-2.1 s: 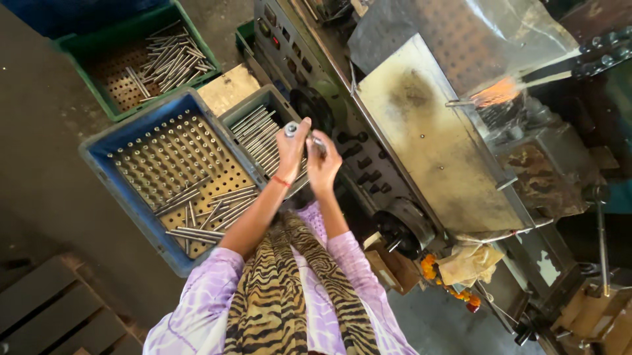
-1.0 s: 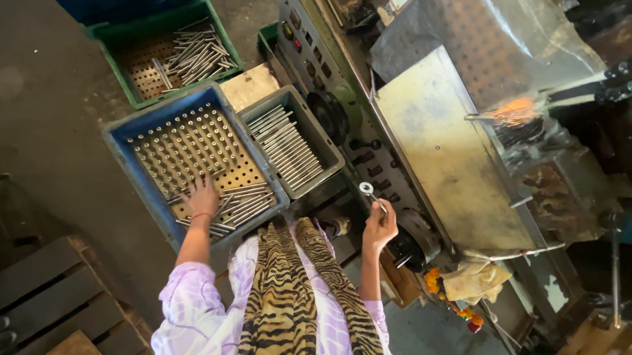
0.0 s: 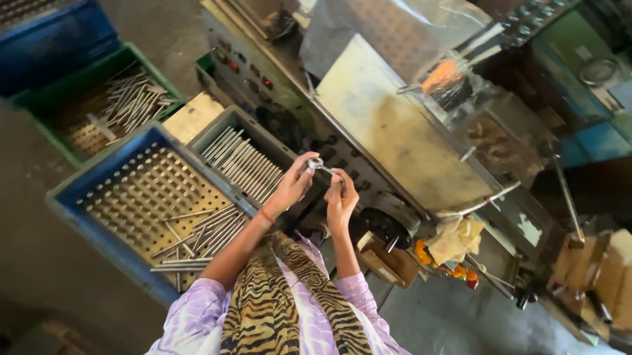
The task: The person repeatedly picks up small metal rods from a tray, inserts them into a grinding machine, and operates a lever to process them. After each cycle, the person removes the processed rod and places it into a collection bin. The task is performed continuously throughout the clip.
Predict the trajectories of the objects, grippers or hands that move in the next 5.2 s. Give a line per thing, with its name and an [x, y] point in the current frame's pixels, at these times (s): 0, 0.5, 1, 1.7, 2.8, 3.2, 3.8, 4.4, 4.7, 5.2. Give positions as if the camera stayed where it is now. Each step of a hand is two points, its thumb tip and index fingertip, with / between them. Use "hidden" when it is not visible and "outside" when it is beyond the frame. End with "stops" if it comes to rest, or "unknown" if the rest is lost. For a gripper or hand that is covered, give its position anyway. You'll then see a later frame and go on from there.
metal ring clamp with a stem: [321, 167] [332, 191] [349, 177] [375, 172] [458, 133] [424, 77] [436, 76] [423, 70] [417, 65] [421, 63]
metal ring clamp with a stem: hidden hidden hidden hidden hidden [423, 60] [428, 64] [418, 67] [410, 64] [411, 63]
small steel rod: [304, 177] [324, 192] [336, 177] [361, 173] [428, 152] [421, 101] [430, 97] [430, 85] [428, 79] [432, 78]
small steel rod: hidden hidden hidden hidden hidden [433, 75] [434, 84] [425, 85] [418, 77] [420, 75]
long steel machine lever: [569, 200] [569, 200] [569, 200] [569, 200] [569, 200] [550, 215] [551, 211] [554, 206] stops
left hand: [311, 171]/[314, 157] [327, 196]/[330, 180] [353, 181]/[351, 174] [380, 176]/[381, 168] [468, 136]/[465, 136] [446, 72]/[436, 63] [452, 72]/[442, 65] [447, 70]/[430, 60] [441, 64]/[421, 53] [443, 62]/[420, 51]
right hand: [334, 176]/[332, 171] [349, 187]/[335, 196] [359, 190]/[364, 188] [381, 188]/[386, 188] [486, 185]/[486, 190] [560, 237]/[549, 251] [567, 245]/[555, 254] [567, 245]/[554, 255] [564, 247]/[552, 256] [556, 248]/[544, 258]

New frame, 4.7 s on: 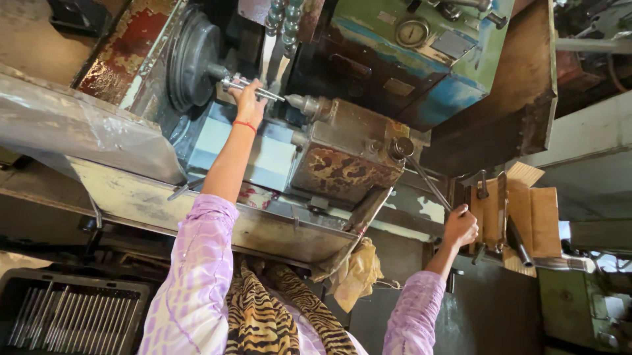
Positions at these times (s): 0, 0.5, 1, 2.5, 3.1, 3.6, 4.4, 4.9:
metal ring clamp with a stem: [227, 85] [226, 85] [228, 84] [98, 282] [94, 285] [202, 246] [194, 270] [159, 281]
small steel rod: [247, 94] [246, 92] [253, 95] [87, 286] [87, 287] [42, 316] hidden hidden
small steel rod: hidden hidden hidden hidden hidden hidden outside [113, 295]
left hand: [261, 71]/[236, 64] [260, 70]/[233, 63] [251, 58]/[235, 61] [98, 264]/[99, 288] [93, 273]/[106, 279] [49, 307]/[56, 295] outside [113, 299]/[118, 297]
right hand: [466, 201]/[461, 211] [460, 205]/[455, 215] [468, 238]/[454, 244] [127, 259]/[129, 271] [104, 274]/[106, 268] [223, 246]/[225, 242] [209, 270]/[211, 263] [177, 281]/[178, 271]

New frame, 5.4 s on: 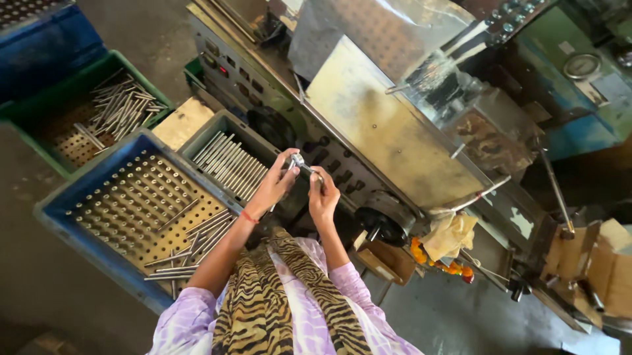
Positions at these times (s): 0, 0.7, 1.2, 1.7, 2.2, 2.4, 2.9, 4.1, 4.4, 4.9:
metal ring clamp with a stem: [303, 165] [313, 191] [322, 172] [330, 189] [336, 179] [342, 181] [348, 193] [400, 121] [419, 83] [416, 73]
small steel rod: [288, 173] [306, 192] [299, 193] [316, 190] [322, 183] [318, 197] [334, 193] [375, 132] [417, 107] [415, 100]
long steel machine lever: [557, 190] [557, 190] [557, 190] [557, 190] [557, 190] [557, 190] [557, 190] [557, 190] [545, 204] [533, 205]
left hand: [298, 171]/[297, 150] [311, 198]/[311, 181] [327, 177]/[324, 171] [336, 194]/[331, 185] [341, 183]/[340, 176] [345, 183]/[347, 176] [353, 197]/[352, 188] [406, 132]/[407, 127] [439, 80]/[428, 76] [432, 69]/[428, 64]
right hand: [314, 174]/[314, 168] [329, 183]/[324, 197] [338, 184]/[340, 181] [346, 204]/[345, 194] [346, 192]/[347, 194] [351, 206]/[352, 212] [365, 216]/[365, 227] [532, 201]/[527, 211] [568, 218]/[565, 229] [556, 228]/[546, 237]

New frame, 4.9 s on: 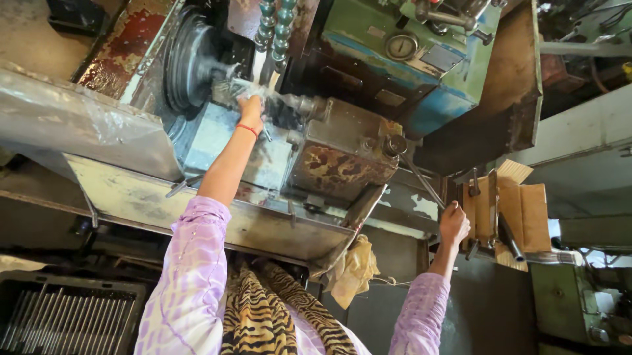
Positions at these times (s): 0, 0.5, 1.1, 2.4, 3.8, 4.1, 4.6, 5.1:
metal ring clamp with a stem: hidden hidden hidden [246, 85] [241, 86] [211, 170] [120, 271] [84, 306]
metal ring clamp with a stem: [247, 95] [245, 96] [244, 92] [254, 83] hidden [230, 78] hidden hidden
small steel rod: hidden [251, 86] hidden [264, 99] [253, 121] [200, 177] [108, 276] [72, 319]
small steel rod: [262, 123] [261, 121] [253, 114] [271, 100] [261, 88] [261, 88] hidden hidden
left hand: [262, 84]/[256, 78] [260, 86]/[257, 84] [258, 83]/[250, 72] [271, 79]/[255, 73] [254, 90]/[255, 98] [222, 173]/[214, 182] [128, 253]/[124, 276] [79, 294]/[73, 313]
right hand: [455, 195]/[451, 204] [457, 197]/[453, 208] [456, 199]/[451, 209] [460, 196]/[454, 208] [362, 282]/[363, 286] [365, 278]/[359, 273] [163, 266]/[162, 277] [101, 274]/[105, 287]

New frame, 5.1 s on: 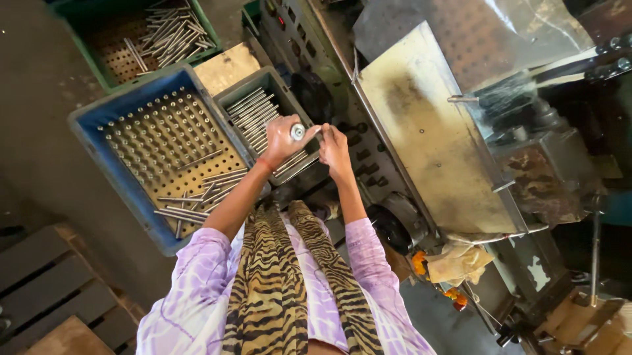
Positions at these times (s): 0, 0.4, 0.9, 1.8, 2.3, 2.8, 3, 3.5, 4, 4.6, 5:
metal ring clamp with a stem: [304, 132] [296, 117] [371, 123] [338, 161] [338, 151] [351, 153] [354, 165] [356, 185] [371, 189] [375, 174] [371, 185]
small steel rod: [297, 133] [285, 115] [297, 160] hidden hidden hidden hidden hidden hidden hidden hidden
small steel rod: hidden hidden hidden [272, 146] [318, 159] [336, 152] [320, 175] [340, 183] [357, 186] [345, 187] [335, 192]
left hand: [316, 122]/[300, 131] [303, 103]/[297, 120] [305, 156]/[305, 143] [276, 143]/[274, 142] [333, 155]/[336, 138] [350, 159]/[352, 148] [354, 166]/[353, 161] [357, 191]/[358, 176] [372, 196]/[375, 184] [378, 179]/[379, 178] [372, 179]/[370, 189]
right hand: [326, 122]/[317, 132] [307, 122]/[311, 115] [380, 135]/[380, 133] [346, 169]/[347, 164] [350, 164]/[349, 158] [371, 171]/[358, 179] [362, 177]/[367, 180] [364, 204]/[368, 199] [374, 204]/[380, 201] [374, 212]/[373, 212] [367, 209]/[379, 214]

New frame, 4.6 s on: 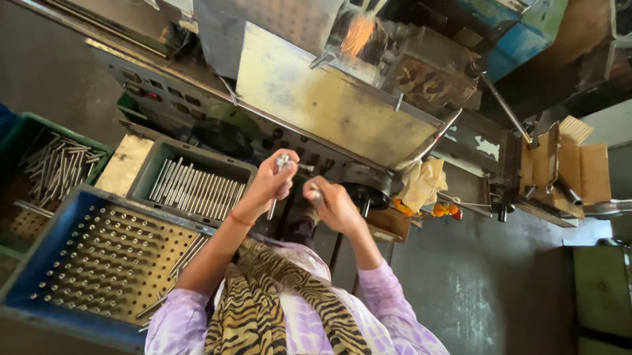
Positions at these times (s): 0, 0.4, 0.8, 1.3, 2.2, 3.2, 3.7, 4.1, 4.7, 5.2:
metal ring clamp with a stem: [291, 164] [295, 174] [296, 179] [302, 183] [303, 166] [313, 153] [331, 149] [351, 143] [381, 48] [345, 32]
small steel rod: [275, 190] [271, 200] [273, 201] [278, 203] [281, 193] [291, 177] [309, 162] [339, 145] [373, 72] [351, 52]
long steel machine lever: [507, 108] [507, 108] [507, 108] [507, 108] [507, 108] [507, 108] [507, 108] [507, 108] [507, 108] [487, 127]
left hand: [296, 166]/[298, 164] [292, 169]/[298, 178] [300, 183]/[298, 186] [306, 182]/[308, 178] [298, 159]/[302, 166] [319, 156]/[317, 157] [334, 150]/[332, 148] [359, 142]/[355, 142] [390, 45]/[383, 43] [358, 20]/[350, 16]
right hand: [311, 193]/[311, 194] [306, 195]/[318, 192] [307, 199]/[313, 199] [307, 209]/[313, 215] [325, 176]/[324, 170] [327, 167]/[332, 161] [335, 172]/[343, 178] [364, 161]/[371, 172] [488, 110]/[488, 113] [511, 147]/[505, 159]

